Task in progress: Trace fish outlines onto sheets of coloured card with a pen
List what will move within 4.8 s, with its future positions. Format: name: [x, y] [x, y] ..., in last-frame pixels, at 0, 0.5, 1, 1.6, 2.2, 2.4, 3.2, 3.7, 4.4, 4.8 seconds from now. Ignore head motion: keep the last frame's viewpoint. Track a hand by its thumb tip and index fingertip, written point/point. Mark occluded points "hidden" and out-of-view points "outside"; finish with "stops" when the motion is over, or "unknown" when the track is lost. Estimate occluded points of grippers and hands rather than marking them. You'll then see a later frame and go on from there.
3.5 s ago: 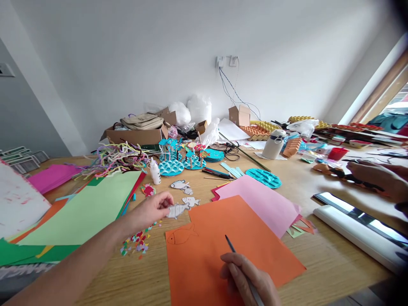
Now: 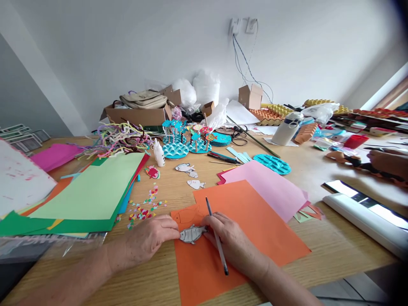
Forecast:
clear pen with black ends: [217, 236] [217, 236] [216, 235] [216, 236] [212, 244] [211, 245] [213, 243] [241, 230] [217, 234] [215, 234]
left hand: [169, 233]/[182, 245] [173, 237]/[185, 242] [172, 239]/[190, 240] [175, 238]/[189, 243] [177, 239]/[191, 244] [177, 234]/[191, 243] [189, 235]/[194, 248] [191, 234]/[193, 249] [186, 233]/[191, 241] [187, 234]/[190, 241]
right hand: [207, 229]/[200, 228] [206, 230]/[201, 229] [206, 228]/[200, 229] [206, 228]/[200, 229] [203, 232]/[199, 236] [206, 235]/[201, 240] [204, 232]/[200, 239] [216, 228]/[212, 237] [203, 243]/[197, 243] [202, 243]/[197, 243]

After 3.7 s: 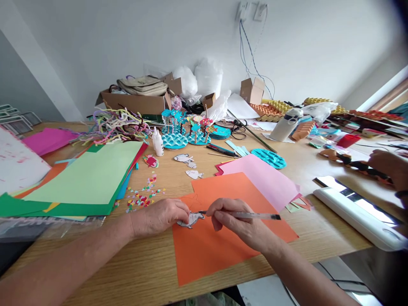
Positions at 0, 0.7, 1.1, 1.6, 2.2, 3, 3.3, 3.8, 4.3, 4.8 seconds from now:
striped paper fish template: [191, 219] [186, 220] [185, 220] [184, 220] [179, 220] [184, 220] [185, 221] [188, 221] [180, 220] [180, 220]
clear pen with black ends: [239, 215] [214, 219] [212, 219] [212, 220] [205, 224] [211, 217] [219, 212] [217, 215] [215, 221] [214, 221]
left hand: [189, 219]/[190, 232] [184, 218]/[189, 226] [185, 219]/[188, 226] [183, 218]/[186, 225] [180, 217]/[184, 222] [186, 218]/[189, 223] [184, 217]/[189, 220] [184, 215]/[189, 228] [194, 262]/[204, 248] [189, 247]/[194, 226]
right hand: [214, 213]/[210, 221] [200, 228]/[195, 227] [199, 228]/[195, 228] [196, 227]/[193, 228] [188, 227]/[186, 229] [198, 227]/[195, 228] [204, 219]/[204, 220] [200, 209]/[196, 209] [197, 211]/[194, 212] [197, 212]/[193, 213]

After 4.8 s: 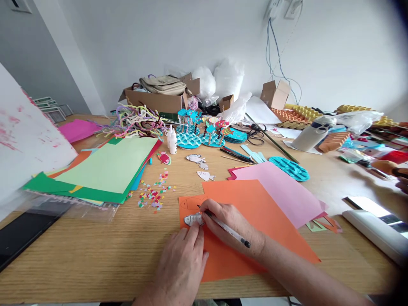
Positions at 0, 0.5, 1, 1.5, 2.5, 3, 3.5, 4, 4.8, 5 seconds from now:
clear pen with black ends: [224, 226] [209, 206] [205, 209] [204, 210] [204, 207] [204, 209] [203, 208] [206, 206] [214, 206] [216, 207]
right hand: [206, 214]/[202, 215] [194, 220]/[193, 219] [194, 222]/[190, 223] [195, 222]/[189, 223] [192, 218]/[188, 219] [193, 222]/[190, 224] [191, 218]/[188, 218] [192, 217]/[193, 216] [203, 215]/[200, 215] [203, 215]/[200, 215]

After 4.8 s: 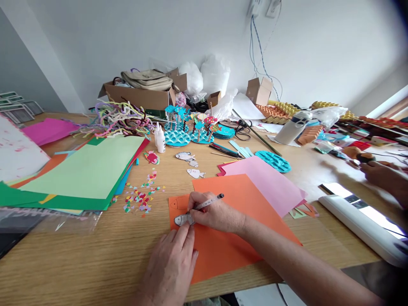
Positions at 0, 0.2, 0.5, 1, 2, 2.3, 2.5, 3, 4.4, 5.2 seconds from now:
clear pen with black ends: [205, 204] [206, 205] [206, 205] [209, 205] [213, 212] [214, 216] [214, 220] [214, 216] [214, 216] [215, 212]
left hand: [185, 246]/[193, 226] [185, 242]/[195, 225] [185, 241]/[194, 226] [186, 240]/[196, 223] [186, 235]/[196, 223] stops
right hand: [194, 214]/[191, 214] [193, 214]/[191, 215] [194, 215]/[191, 214] [197, 213]/[193, 212] [201, 216]/[197, 215] [202, 218]/[199, 218] [202, 220]/[198, 220] [201, 216]/[199, 216] [202, 218]/[200, 217] [205, 216]/[202, 216]

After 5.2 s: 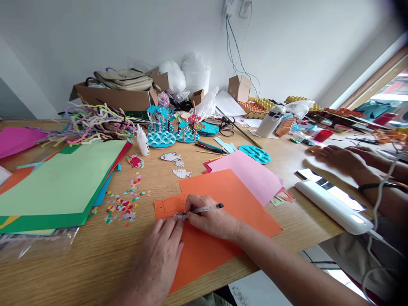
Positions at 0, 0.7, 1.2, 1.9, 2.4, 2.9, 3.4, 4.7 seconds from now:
clear pen with black ends: [201, 210] [204, 206] [209, 204] [208, 206] [212, 211] [213, 226] [215, 215] [206, 209]
right hand: [191, 215]/[188, 216] [195, 214]/[192, 214] [196, 211]/[194, 211] [198, 212]/[195, 213] [201, 214]/[198, 214] [199, 222]/[196, 222] [201, 214]/[199, 215] [194, 215]/[191, 215]

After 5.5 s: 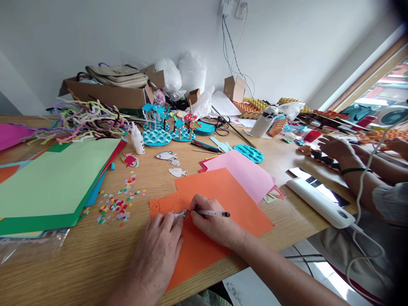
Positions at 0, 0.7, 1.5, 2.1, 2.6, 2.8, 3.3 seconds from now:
clear pen with black ends: [208, 212] [209, 220] [212, 223] [205, 220] [209, 220] [210, 219] [210, 216]
right hand: [197, 214]/[193, 214] [197, 219]/[193, 220] [198, 222]/[194, 223] [193, 221]/[189, 221] [196, 221]/[191, 223] [198, 220]/[195, 222] [199, 218]/[195, 219]

